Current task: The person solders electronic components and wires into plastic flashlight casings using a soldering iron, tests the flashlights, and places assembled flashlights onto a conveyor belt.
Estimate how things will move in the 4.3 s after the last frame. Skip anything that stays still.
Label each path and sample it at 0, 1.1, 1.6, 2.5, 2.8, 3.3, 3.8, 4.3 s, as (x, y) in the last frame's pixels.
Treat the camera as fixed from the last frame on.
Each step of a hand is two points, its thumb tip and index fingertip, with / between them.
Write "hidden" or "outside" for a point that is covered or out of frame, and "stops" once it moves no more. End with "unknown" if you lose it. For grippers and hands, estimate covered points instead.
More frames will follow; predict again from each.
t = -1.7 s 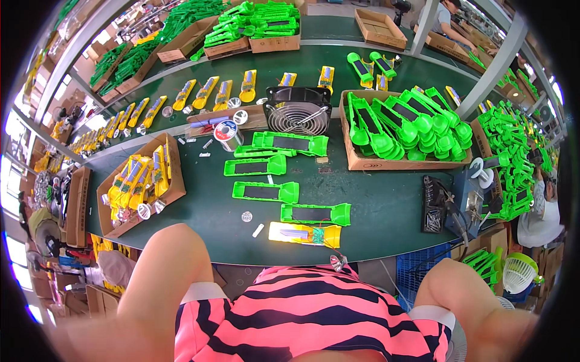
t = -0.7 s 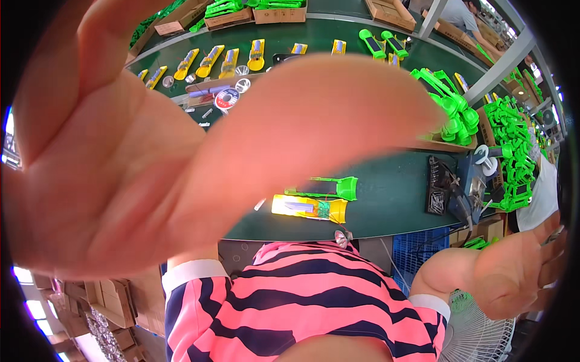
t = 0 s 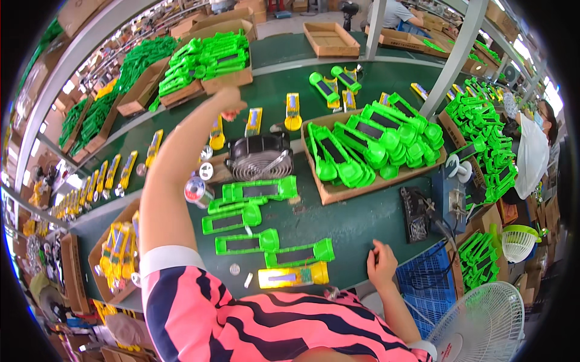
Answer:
left hand: (249, 105)/(236, 114) (200, 147)/(186, 130) (101, 230)/(97, 217) (126, 204)/(113, 188) (208, 279)/(210, 266) (228, 307)/(219, 291) (222, 305)/(224, 291) (283, 312)/(285, 311)
right hand: (373, 253)/(376, 242) (360, 234)/(360, 225) (415, 241)/(413, 240) (400, 335)/(412, 333) (388, 326)/(387, 319) (361, 320)/(354, 314) (357, 322)/(356, 311) (353, 317)/(349, 302)

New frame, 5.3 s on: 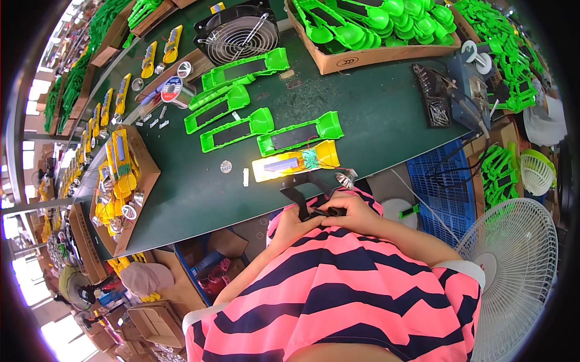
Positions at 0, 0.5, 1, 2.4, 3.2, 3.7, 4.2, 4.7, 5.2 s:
left hand: (324, 216)/(317, 214) (269, 236)/(264, 233) (254, 175)/(250, 171) (322, 224)/(327, 206) (324, 221)/(326, 204) (322, 220)/(325, 199) (323, 213)/(330, 203) (259, 264)/(258, 260) (195, 23)/(185, 34)
right hand: (324, 220)/(321, 209) (324, 225)/(319, 214) (322, 217)/(317, 209) (328, 216)/(332, 206) (342, 203)/(341, 210) (334, 204)/(338, 205) (326, 208)/(331, 202) (357, 212)/(366, 211) (406, 135)/(399, 150)

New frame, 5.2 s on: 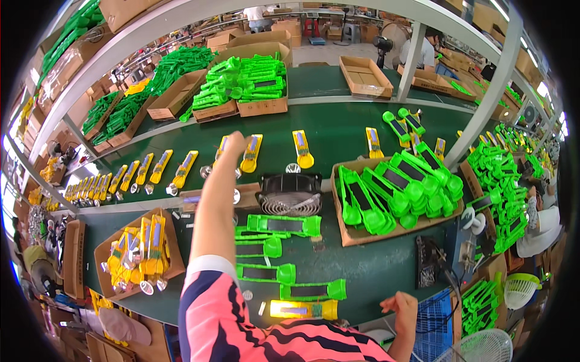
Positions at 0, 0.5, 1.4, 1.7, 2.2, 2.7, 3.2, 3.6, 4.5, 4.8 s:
yellow flashlight casing with circuit board: (304, 310) (304, 310) (304, 310) (304, 310) (304, 310) (304, 310) (308, 304) (309, 304) (234, 146) (246, 147)
green flashlight casing with solar panel: (313, 291) (313, 291) (313, 291) (313, 291) (313, 291) (313, 291) (313, 291) (314, 294) (229, 140) (233, 142)
soldering iron: (449, 274) (449, 274) (449, 274) (449, 274) (449, 274) (453, 273) (399, 302) (391, 304) (423, 276) (416, 213)
yellow flashlight casing with circuit board: (223, 149) (231, 147) (162, 161) (105, 157) hidden hidden hidden hidden hidden hidden
left hand: (252, 137)/(240, 142) (242, 155)/(224, 145) (167, 163)/(162, 158) (111, 164)/(101, 162) (114, 256)/(101, 238) (269, 311)/(267, 302) (286, 315)/(297, 274) (289, 311)/(291, 288) (233, 158)/(216, 148) (235, 157)/(218, 153)
right hand: (396, 295)/(387, 305) (408, 286)/(400, 296) (415, 278)/(407, 290) (416, 270)/(408, 281) (443, 254)/(446, 254) (451, 266)/(454, 263) (392, 299)/(397, 290) (382, 299)/(388, 292) (416, 277)/(424, 268) (414, 210)/(420, 192)

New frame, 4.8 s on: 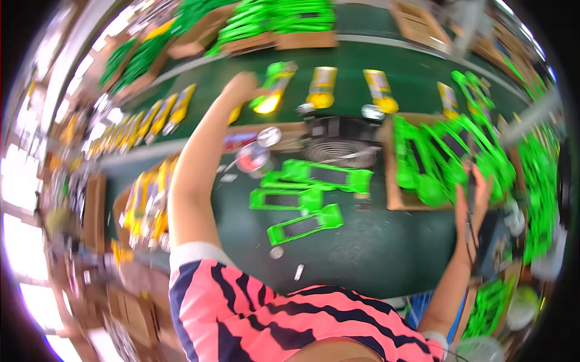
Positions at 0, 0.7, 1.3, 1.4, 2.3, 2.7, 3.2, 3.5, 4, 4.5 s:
soldering iron: (471, 192) (486, 238) (398, 275) (395, 275) (413, 272) (405, 274) (400, 280) (391, 264) (391, 265) (394, 269)
green flashlight casing with solar panel: hidden (453, 211) (378, 249) (377, 249) (391, 244) (381, 248) (361, 265) (355, 262) stops
yellow flashlight casing with circuit board: hidden hidden (171, 173) (156, 185) (354, 284) (355, 290) stops
left hand: (270, 96)/(250, 91) (179, 155)/(165, 146) (173, 166)/(171, 142) (144, 164)/(143, 131) (356, 287)/(364, 281) (357, 272)/(360, 268) (335, 256)/(335, 256) stops
right hand: (465, 186)/(475, 168) (479, 237)/(491, 225) (390, 280)/(394, 268) (391, 275)/(393, 266) (408, 268)/(418, 261) (397, 271)/(406, 262) (387, 279)/(393, 271) (384, 262)/(381, 260) (381, 263)/(379, 260) (389, 267)/(387, 263)

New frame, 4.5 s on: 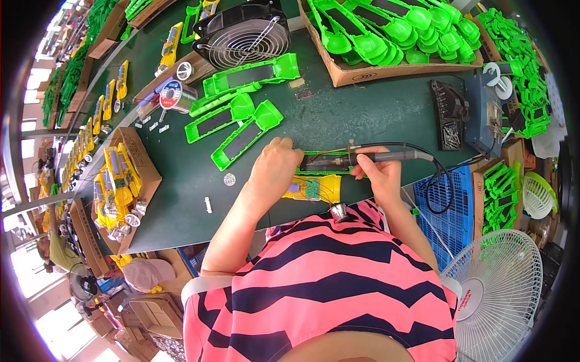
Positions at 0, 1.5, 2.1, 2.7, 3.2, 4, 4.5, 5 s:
soldering iron: (369, 158) (384, 169) (382, 167) (387, 178) (384, 154) (362, 178) (351, 179) (365, 154)
green flashlight casing with solar panel: (323, 163) (329, 163) (330, 163) (304, 162) (304, 161) (304, 160) (304, 159) (311, 142)
yellow flashlight casing with circuit board: (304, 188) (304, 188) (304, 188) (304, 188) (304, 188) (304, 188) (304, 188) (310, 169)
left hand: (294, 163)/(294, 164) (294, 164)/(294, 164) (317, 189)/(324, 185) (312, 167)/(316, 167) (311, 165)/(313, 165) unknown
right hand: (361, 157)/(358, 154) (368, 179)/(380, 155) (367, 178)/(379, 154) (366, 178)/(373, 163) (370, 159)/(369, 152) (347, 194)/(359, 166) (333, 205)/(348, 165) (352, 178)/(355, 141)

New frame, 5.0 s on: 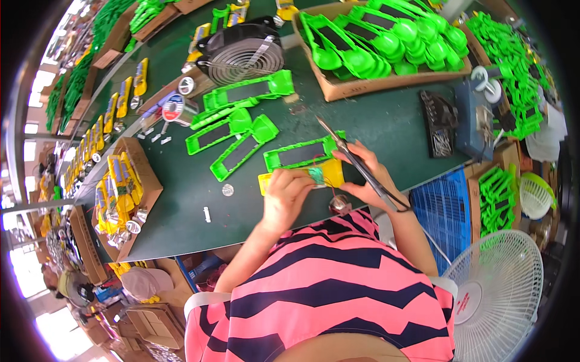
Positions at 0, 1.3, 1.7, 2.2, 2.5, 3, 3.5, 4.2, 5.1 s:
soldering iron: (356, 164) (385, 195) (384, 199) (384, 201) (387, 201) (387, 201) (388, 182) (382, 186) (397, 186)
left hand: (311, 189)/(312, 183) (307, 185)/(304, 183) (304, 184)/(303, 180) (297, 207)/(308, 196) (312, 195)/(311, 179) (299, 193)/(306, 184) (303, 195)/(314, 185) (304, 196)/(314, 188) (302, 192)/(311, 183)
right hand: (344, 187)/(347, 152) (373, 195)/(377, 183) (371, 200)/(375, 188) (369, 200)/(374, 188) (371, 199)/(376, 189) (371, 199)/(375, 189) (380, 182)/(383, 173) (367, 188)/(370, 178) (387, 187)/(389, 176)

